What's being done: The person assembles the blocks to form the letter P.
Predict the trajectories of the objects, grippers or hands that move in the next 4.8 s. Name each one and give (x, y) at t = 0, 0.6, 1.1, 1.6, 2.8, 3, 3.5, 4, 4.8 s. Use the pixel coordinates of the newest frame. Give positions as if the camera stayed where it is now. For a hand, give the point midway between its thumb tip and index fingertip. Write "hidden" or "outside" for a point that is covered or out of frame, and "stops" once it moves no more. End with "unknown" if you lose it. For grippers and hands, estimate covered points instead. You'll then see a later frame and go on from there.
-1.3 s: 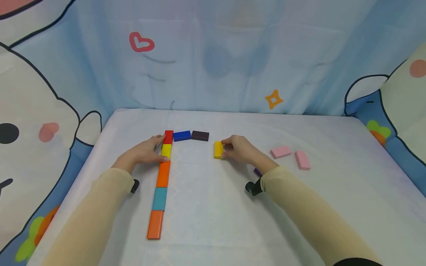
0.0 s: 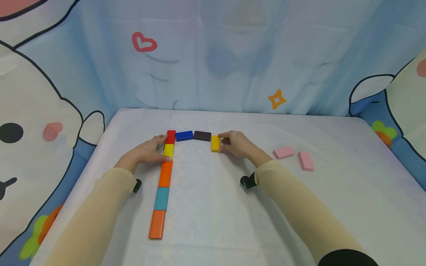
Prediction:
right hand: (231, 142) (230, 142) (230, 142) (230, 141) (259, 158) (266, 162) (276, 168) (278, 169) (272, 167)

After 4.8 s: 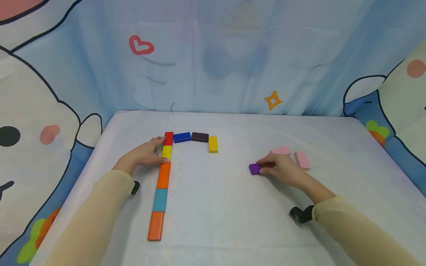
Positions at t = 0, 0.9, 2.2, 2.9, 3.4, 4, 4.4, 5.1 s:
purple square block: (255, 169) (227, 162) (194, 162) (179, 162) (176, 162) stops
right hand: (269, 167) (241, 160) (208, 160) (194, 161) (191, 161) (190, 161) (190, 161) (193, 161)

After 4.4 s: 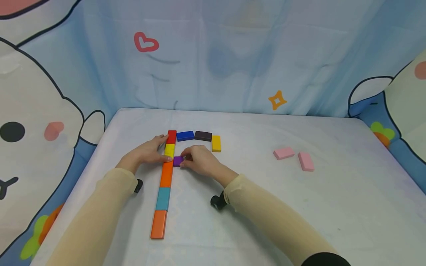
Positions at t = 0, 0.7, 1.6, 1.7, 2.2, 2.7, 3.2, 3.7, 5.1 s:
pink rectangular block: (284, 153) (284, 153) (284, 153) (284, 153) (284, 153) (283, 153) (284, 154) (283, 155) (231, 159)
right hand: (193, 160) (197, 160) (249, 164) (257, 163) (282, 154) (296, 150) (298, 151) (299, 151) (248, 156)

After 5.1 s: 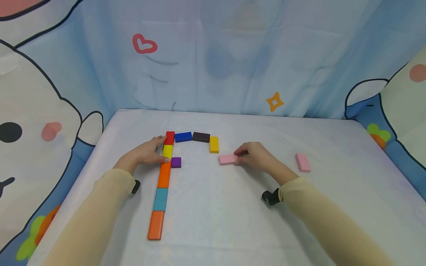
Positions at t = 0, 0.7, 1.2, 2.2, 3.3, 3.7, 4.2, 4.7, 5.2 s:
pink rectangular block: (228, 160) (207, 161) (195, 163) (190, 163) stops
right hand: (246, 157) (225, 160) (214, 161) (209, 162) (210, 162) (219, 161) (242, 160) (264, 161) (295, 156)

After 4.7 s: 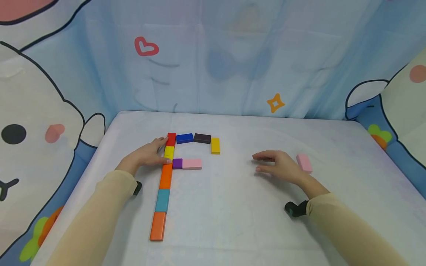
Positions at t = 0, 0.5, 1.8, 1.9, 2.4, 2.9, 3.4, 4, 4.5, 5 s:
pink rectangular block: (305, 163) hidden (304, 163) (304, 163) (302, 165) (291, 169) (281, 171) (256, 170) (238, 167) (224, 166)
right hand: (265, 162) (296, 157) (314, 161) (314, 162) (311, 163) (302, 169) (293, 170) (270, 169) (252, 167) (239, 166)

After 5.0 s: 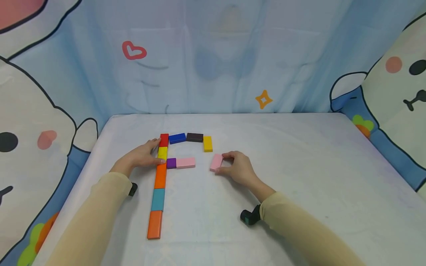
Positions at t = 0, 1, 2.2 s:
pink rectangular block: (216, 163) (206, 160) (204, 158)
right hand: (231, 162) (219, 160) (218, 158)

